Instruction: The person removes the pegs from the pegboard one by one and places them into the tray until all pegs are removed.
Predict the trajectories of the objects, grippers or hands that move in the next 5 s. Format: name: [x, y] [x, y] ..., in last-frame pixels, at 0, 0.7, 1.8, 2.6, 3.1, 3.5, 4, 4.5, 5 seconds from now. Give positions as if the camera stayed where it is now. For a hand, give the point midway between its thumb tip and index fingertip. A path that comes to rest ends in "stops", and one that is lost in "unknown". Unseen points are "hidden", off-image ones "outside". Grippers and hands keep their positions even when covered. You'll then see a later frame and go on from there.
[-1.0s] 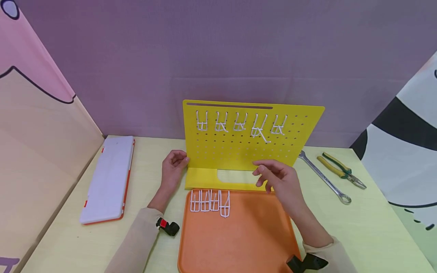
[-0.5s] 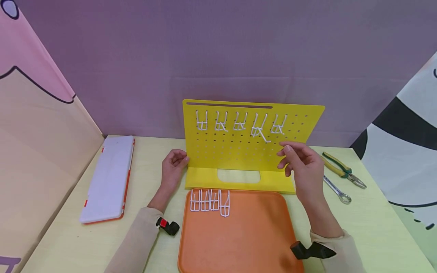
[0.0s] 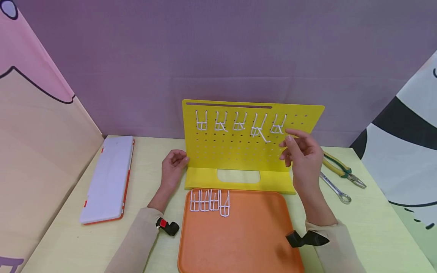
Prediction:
white wire peg hook: [278, 126] [278, 125] [279, 133] [273, 160] [262, 177] [254, 190] [246, 197] [239, 202] [236, 202]
right hand: [291, 134] [286, 132] [287, 141] [284, 163] [274, 173] [265, 180] [255, 187] [246, 192] [244, 193]

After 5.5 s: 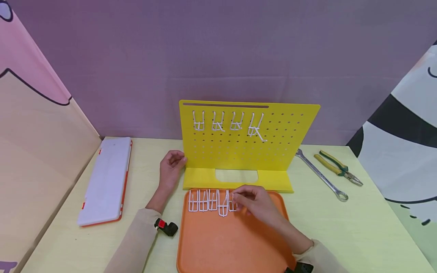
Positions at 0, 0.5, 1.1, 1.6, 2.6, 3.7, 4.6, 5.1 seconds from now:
long white wire peg hook: [255, 127] [255, 127] [255, 127] [255, 127] [254, 127] [256, 125] [256, 134] [254, 147]
right hand: [240, 194] [242, 193] [250, 179] [264, 160] [268, 137] [266, 141] [271, 148] [274, 156]

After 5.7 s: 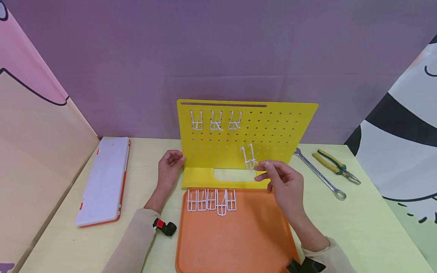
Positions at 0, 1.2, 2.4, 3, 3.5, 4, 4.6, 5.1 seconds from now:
long white wire peg hook: [249, 159] [247, 188] [241, 205] stops
right hand: [269, 164] [262, 181] [250, 192] [251, 192] [252, 189] [254, 178] [252, 159] [249, 139]

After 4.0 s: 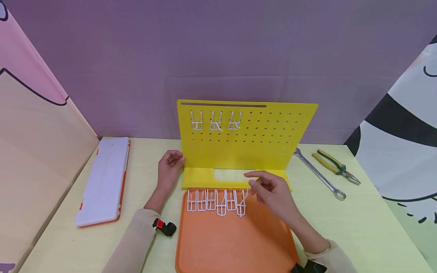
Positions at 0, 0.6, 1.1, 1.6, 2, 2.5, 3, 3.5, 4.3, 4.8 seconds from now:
white wire peg hook: [235, 122] [235, 122] [235, 122] [235, 122] [235, 122] [235, 121] [237, 123] [243, 140] [255, 166] [256, 185]
right hand: [254, 178] [252, 159] [249, 139] [247, 127] [243, 127] [243, 128] [245, 132] [254, 145] [265, 166] [266, 179]

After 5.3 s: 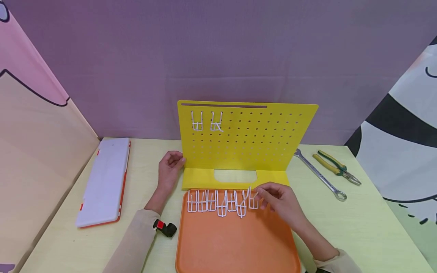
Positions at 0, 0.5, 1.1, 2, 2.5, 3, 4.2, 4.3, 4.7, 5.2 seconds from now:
right hand: [262, 188] [259, 192] [258, 192] [261, 186] [259, 173] [247, 157] [227, 130] stops

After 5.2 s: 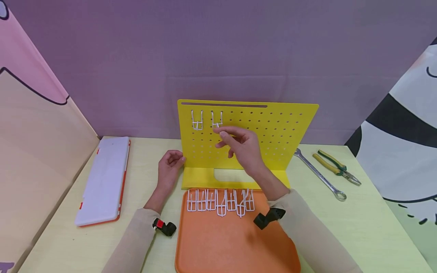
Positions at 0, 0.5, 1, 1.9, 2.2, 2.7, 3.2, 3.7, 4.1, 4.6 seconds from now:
white wire peg hook: [217, 122] [223, 133] [232, 140] [250, 164] [256, 175] [261, 188] [260, 198] [258, 202] stops
right hand: [227, 132] [235, 138] [244, 145] [261, 168] [268, 176] [272, 186] [271, 192] stops

